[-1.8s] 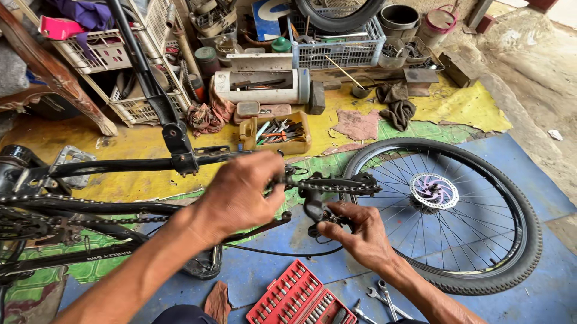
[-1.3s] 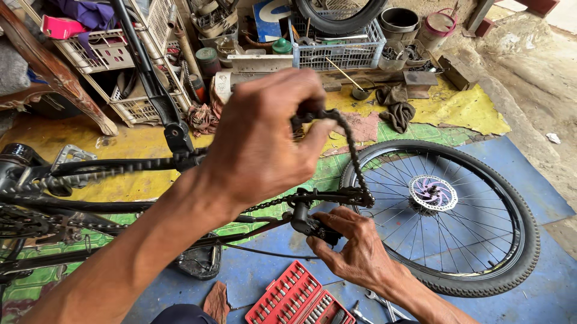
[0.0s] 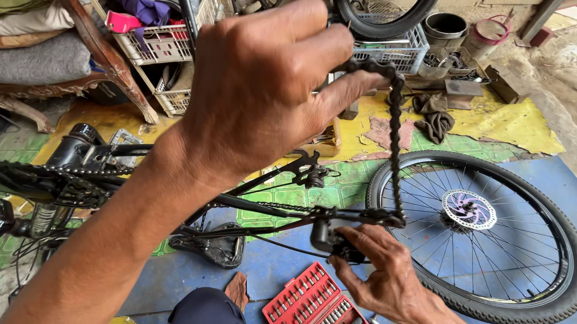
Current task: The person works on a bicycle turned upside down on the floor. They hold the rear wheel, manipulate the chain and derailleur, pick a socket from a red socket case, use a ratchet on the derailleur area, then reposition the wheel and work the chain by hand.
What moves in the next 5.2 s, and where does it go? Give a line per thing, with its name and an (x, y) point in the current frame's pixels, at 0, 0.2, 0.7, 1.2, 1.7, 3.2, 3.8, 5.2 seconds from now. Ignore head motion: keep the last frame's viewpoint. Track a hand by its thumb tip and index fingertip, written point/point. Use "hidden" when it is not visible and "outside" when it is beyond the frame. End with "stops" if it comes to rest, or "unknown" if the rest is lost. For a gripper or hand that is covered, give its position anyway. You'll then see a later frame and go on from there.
bicycle rear wheel with disc rotor: (468, 213) (468, 213) (468, 213) (468, 213) (468, 213) (475, 212) (469, 213) (450, 176)
bicycle chain: (374, 68) (373, 84) (342, 115) (361, 156) (344, 143) (314, 261) (312, 246) (305, 252)
black rear derailleur: (334, 236) (339, 228) (347, 228) (352, 226) (334, 251) (325, 263) stops
left hand: (376, 90)/(330, 70) (368, 101)/(330, 82) (347, 129)/(316, 118) (356, 169)/(335, 156) (348, 158)/(323, 148) (283, 245)/(284, 230) (303, 260)/(299, 235) (297, 263)/(288, 244)
right hand: (337, 260)/(343, 230) (342, 250)/(348, 224) (347, 252)/(354, 226) (353, 245)/(357, 227) (339, 275)/(339, 252) (559, 250)/(568, 261) (547, 267)/(568, 291) (563, 232)/(576, 197)

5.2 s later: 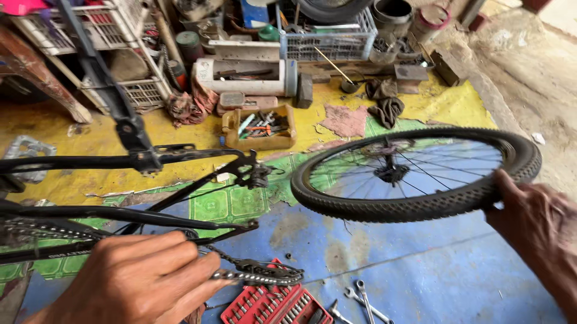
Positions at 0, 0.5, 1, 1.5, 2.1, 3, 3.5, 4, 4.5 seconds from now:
bicycle rear wheel with disc rotor: (395, 164) (399, 162) (414, 224) (401, 216) (378, 221) (347, 220) (335, 209) (325, 202) (295, 188)
bicycle chain: (227, 274) (226, 288) (229, 281) (252, 271) (252, 263) (239, 277) (146, 266) (144, 274) (154, 276)
left hand: (217, 289)/(205, 269) (218, 302)/(206, 285) (217, 294)/(201, 284) (234, 285)/(233, 267) (244, 275)/(226, 266) (240, 291)/(210, 286) (264, 280)/(250, 287) (256, 305)/(248, 304) (259, 321)/(255, 307)
right hand: (492, 212)/(502, 178) (502, 143)/(513, 120) (506, 206)/(516, 172) (518, 177)/(534, 143) (477, 199)/(509, 165) (422, 177)/(461, 131) (401, 139)/(423, 112) (388, 80)/(392, 72) (348, 66)/(359, 50)

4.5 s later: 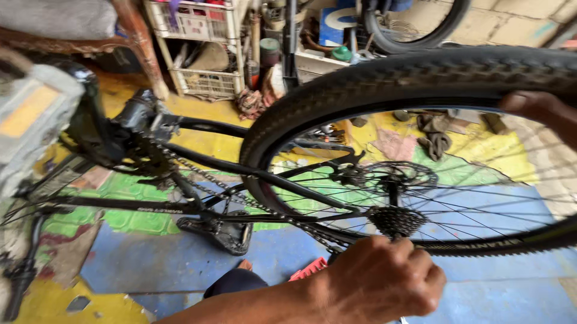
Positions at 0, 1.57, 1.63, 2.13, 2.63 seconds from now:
bicycle rear wheel with disc rotor: (394, 191) (404, 168) (406, 166) (405, 166) (392, 152)
bicycle chain: (311, 232) (300, 197) (300, 193) (296, 193) (281, 191)
left hand: (414, 281)/(410, 270) (439, 233)/(417, 221) (439, 230)/(417, 217) (441, 232)/(414, 220) (440, 228)/(413, 211)
right hand: (493, 99)/(496, 88) (488, 80)/(487, 68) (491, 79)/(491, 65) (493, 54)/(502, 37) (468, 24)/(486, 6)

